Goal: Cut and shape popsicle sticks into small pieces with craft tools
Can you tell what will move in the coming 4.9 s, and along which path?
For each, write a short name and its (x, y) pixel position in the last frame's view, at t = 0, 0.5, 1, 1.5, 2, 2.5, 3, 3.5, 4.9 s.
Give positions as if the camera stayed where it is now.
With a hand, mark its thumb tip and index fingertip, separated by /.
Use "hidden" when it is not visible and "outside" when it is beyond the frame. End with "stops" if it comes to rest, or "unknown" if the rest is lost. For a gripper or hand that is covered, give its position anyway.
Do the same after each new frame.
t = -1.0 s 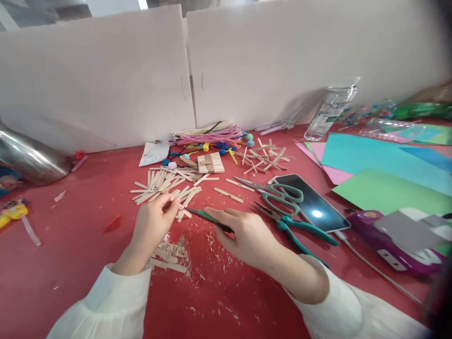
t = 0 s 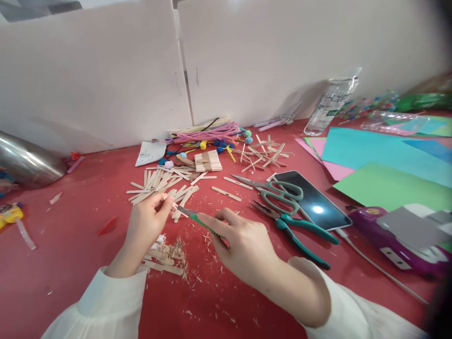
green utility knife: (202, 222) (206, 226) (210, 225) (205, 222) (206, 224) (209, 222) (207, 225) (209, 219) (253, 167)
narrow whittled wooden stick: (178, 209) (178, 206) (179, 211) (178, 212) (177, 212) (180, 212) (180, 211) (181, 211) (228, 190)
right hand: (218, 231)/(198, 217) (214, 233)/(196, 216) (214, 233)/(199, 230) (214, 233)/(200, 215) (210, 229)/(196, 231) (216, 232)/(199, 222) (215, 235)/(199, 221) (215, 230)/(197, 219) (251, 175)/(255, 178)

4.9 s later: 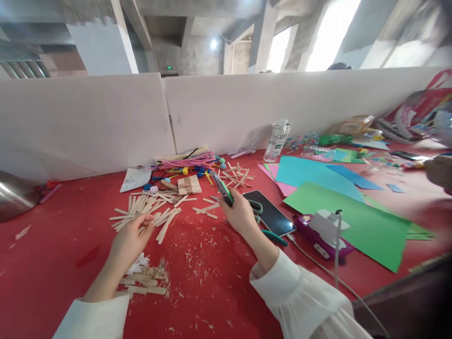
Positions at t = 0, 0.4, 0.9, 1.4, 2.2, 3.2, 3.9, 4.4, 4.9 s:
green utility knife: (224, 190) (211, 199) (204, 205) (203, 212) (223, 184) (191, 216) (266, 277) (239, 231) (250, 268)
flat wooden popsicle stick: hidden hidden hidden hidden hidden (190, 262) (204, 258) (200, 275) (208, 283)
left hand: (155, 222)/(153, 226) (161, 232)/(159, 236) (158, 231)/(156, 239) (157, 233)/(157, 240) (155, 228)/(156, 239) (195, 251)/(194, 231) (189, 251)/(188, 262) (194, 275)/(192, 266) (197, 333)/(211, 282)
right hand: (223, 196)/(226, 199) (212, 207)/(214, 201) (207, 212)/(208, 205) (206, 217)/(207, 209) (222, 192)/(223, 189) (191, 232)/(193, 225) (246, 287)/(245, 264) (218, 239)/(222, 238) (223, 268)/(210, 264)

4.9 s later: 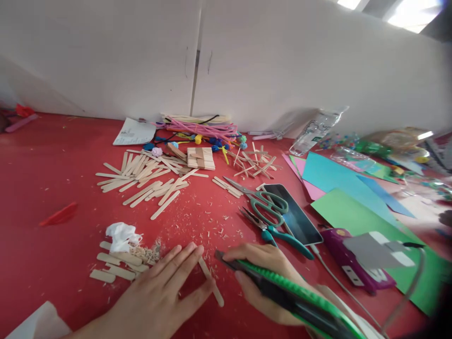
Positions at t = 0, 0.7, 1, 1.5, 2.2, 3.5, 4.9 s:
green utility knife: (286, 292) (285, 291) (310, 280) (293, 269) (290, 300) (279, 294) (295, 284)
flat wooden popsicle stick: (210, 281) (213, 274) (216, 279) (212, 261) (217, 270) (218, 270) (216, 266)
left hand: (189, 336)/(216, 283) (194, 255)/(201, 247) (197, 251)/(194, 260) (202, 247)/(195, 236) outside/(223, 277) outside/(223, 285) outside/(223, 279)
right hand: (239, 274)/(224, 267) (239, 263)/(233, 255) (254, 241)/(253, 236) (246, 245)/(242, 239) (236, 276)/(226, 272) (233, 276)/(223, 272) (240, 260)/(232, 258)

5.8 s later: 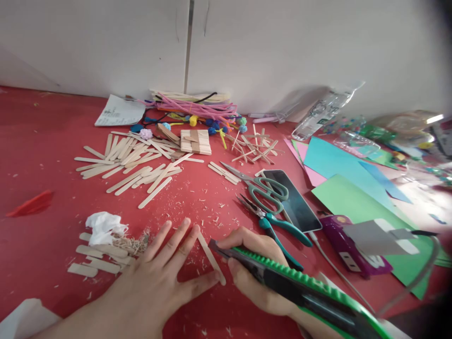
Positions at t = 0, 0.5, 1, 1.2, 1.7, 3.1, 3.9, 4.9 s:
green utility knife: (293, 285) (280, 293) (280, 291) (280, 291) (269, 303) (274, 291) (292, 291) (273, 292)
left hand: outside/(220, 277) outside/(216, 275) outside/(215, 272) outside/(213, 273) outside/(211, 274) outside/(219, 273) outside/(219, 271) outside/(217, 275)
right hand: (233, 260)/(222, 257) (228, 270)/(219, 268) (227, 266)/(220, 265) (225, 268)/(218, 265) (225, 272)/(218, 274) (225, 267)/(220, 268) (232, 264)/(224, 266) (224, 265)/(219, 268)

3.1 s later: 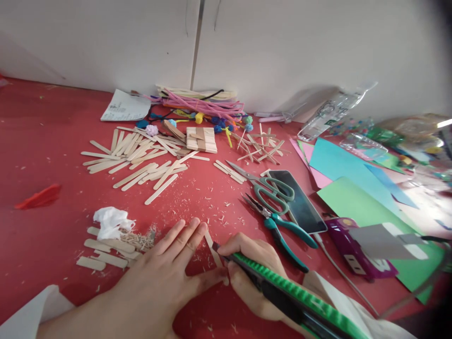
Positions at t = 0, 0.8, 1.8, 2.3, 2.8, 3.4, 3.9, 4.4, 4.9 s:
green utility knife: (282, 290) (301, 291) (282, 291) (289, 299) (296, 295) (286, 296) (290, 300) (297, 295) (293, 296)

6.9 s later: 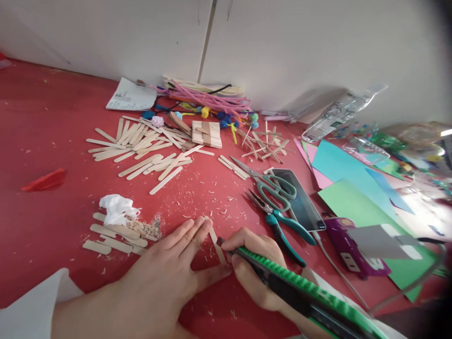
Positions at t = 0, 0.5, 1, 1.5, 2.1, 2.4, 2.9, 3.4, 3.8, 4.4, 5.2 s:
green utility knife: (297, 287) (296, 286) (280, 297) (298, 287) (296, 288) (283, 291) (306, 288) (301, 288) (290, 290) (288, 293) (326, 263)
right hand: (234, 258)/(228, 258) (237, 257)/(230, 259) (231, 265)/(227, 266) (237, 258)/(231, 261) (238, 258)/(231, 262) (232, 260)/(229, 263) (240, 257)/(233, 260) (237, 258)/(231, 262) (233, 261)/(230, 264) (235, 263)/(230, 266) (249, 232)/(243, 234)

